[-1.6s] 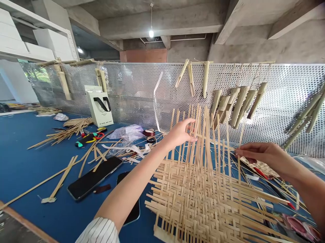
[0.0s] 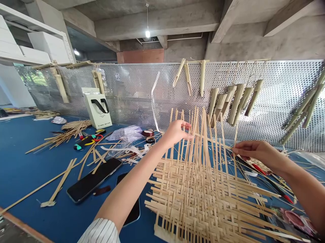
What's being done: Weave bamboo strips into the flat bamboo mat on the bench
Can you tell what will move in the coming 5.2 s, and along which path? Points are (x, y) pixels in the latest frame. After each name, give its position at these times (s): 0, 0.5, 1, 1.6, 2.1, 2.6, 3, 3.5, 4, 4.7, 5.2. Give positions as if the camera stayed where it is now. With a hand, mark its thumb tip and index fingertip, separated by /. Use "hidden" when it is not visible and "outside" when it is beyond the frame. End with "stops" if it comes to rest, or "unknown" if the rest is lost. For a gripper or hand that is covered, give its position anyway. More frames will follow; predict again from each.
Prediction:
left hand: (194, 138)/(191, 128) (192, 138)/(190, 128) (192, 138)/(191, 129) (194, 138)/(191, 128) (195, 138)/(193, 128) (195, 139)/(194, 128) (195, 138)/(191, 128) (195, 138)/(191, 126) (194, 138)/(190, 128) (191, 139)/(194, 108) (187, 119)/(189, 121)
right hand: (234, 152)/(232, 152) (233, 152)/(231, 153) (233, 151)/(231, 153) (233, 153)/(230, 153) (231, 152)/(230, 155) (231, 152)/(230, 153) (233, 150)/(228, 144) (243, 151)/(248, 157) (242, 150)/(245, 159) unknown

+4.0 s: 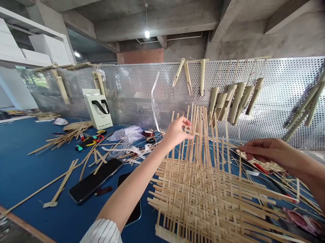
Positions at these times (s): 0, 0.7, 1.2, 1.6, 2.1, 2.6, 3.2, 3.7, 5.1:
woven bamboo mat: (198, 191) (198, 192) (187, 193) (182, 192) (191, 196) (187, 198) (181, 200) (182, 200) (184, 199)
thin bamboo strip: (214, 140) (214, 140) (210, 139) (209, 139) (209, 140) (206, 139) (205, 140) (201, 137) (199, 136)
left hand: (194, 137)/(190, 127) (191, 138)/(194, 108) (187, 119)/(189, 121) (188, 123)/(188, 118) (181, 123)/(177, 122) (181, 136)/(183, 127) (181, 135)/(183, 126) (178, 136)/(184, 127) (179, 127)/(182, 129)

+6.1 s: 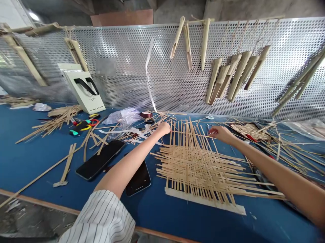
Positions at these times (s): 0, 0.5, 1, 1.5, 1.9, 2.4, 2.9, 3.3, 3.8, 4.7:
thin bamboo strip: (190, 134) (191, 137) (196, 140) (196, 145) (195, 146) (194, 146) (193, 146) (193, 146) (193, 146) (188, 145)
left hand: (170, 131)/(172, 132) (169, 134)/(171, 135) (195, 148)/(188, 139) (194, 157)/(188, 144) (193, 157)/(188, 144) (192, 156)/(189, 143) (192, 156)/(190, 145) (193, 156)/(190, 143) (192, 156)/(190, 144) (191, 155)/(183, 144)
right hand: (208, 134)/(209, 134) (210, 139)/(211, 140) (207, 143)/(207, 142) (207, 147)/(207, 147) (204, 148)/(210, 151) (205, 149)/(199, 147) (206, 149)/(197, 145) (205, 150)/(199, 146) (199, 149)/(197, 145) (189, 144)/(185, 143)

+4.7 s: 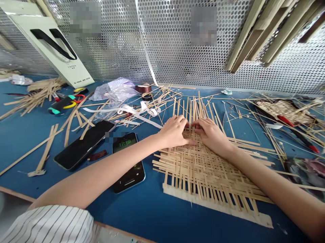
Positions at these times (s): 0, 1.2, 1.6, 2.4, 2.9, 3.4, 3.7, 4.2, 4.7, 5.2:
woven bamboo mat: (201, 159) (201, 159) (201, 159) (201, 159) (201, 159) (201, 159) (201, 159) (213, 151) (220, 152) (205, 159)
thin bamboo strip: (196, 130) (202, 133) (202, 132) (206, 133) (206, 133) hidden hidden hidden hidden hidden
left hand: (198, 143)/(189, 128) (199, 143)/(192, 130) (199, 143)/(193, 130) (199, 143)/(194, 131) (199, 143)/(194, 131) (186, 122)/(186, 121) (194, 131)/(193, 129) (237, 216)/(250, 196) (241, 231)/(260, 208) (220, 194)/(219, 169)
right hand: (197, 128)/(191, 127) (215, 133)/(214, 131) (216, 134)/(214, 132) (223, 139)/(222, 132) (226, 137)/(222, 130) (245, 122)/(243, 123) (231, 132)/(229, 131) (268, 127)/(263, 121) outside/(317, 121) (288, 123)/(285, 113)

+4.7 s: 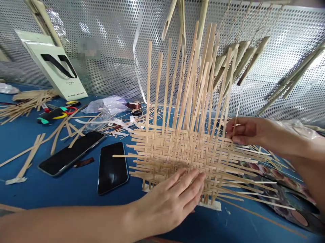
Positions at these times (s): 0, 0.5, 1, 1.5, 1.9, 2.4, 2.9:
woven bamboo mat: (184, 154) (178, 163) stops
left hand: (192, 206)/(203, 188) (184, 186)/(185, 168) (198, 157)/(191, 143) (198, 156)/(190, 143) (191, 154)/(183, 140) (173, 154)/(167, 141) (172, 152)/(165, 141)
right hand: (229, 140)/(228, 133) (227, 135)/(226, 129) (195, 143)/(190, 140) (197, 146)/(189, 143) (195, 142)/(191, 139) (175, 139)/(171, 135) (171, 142)/(166, 138)

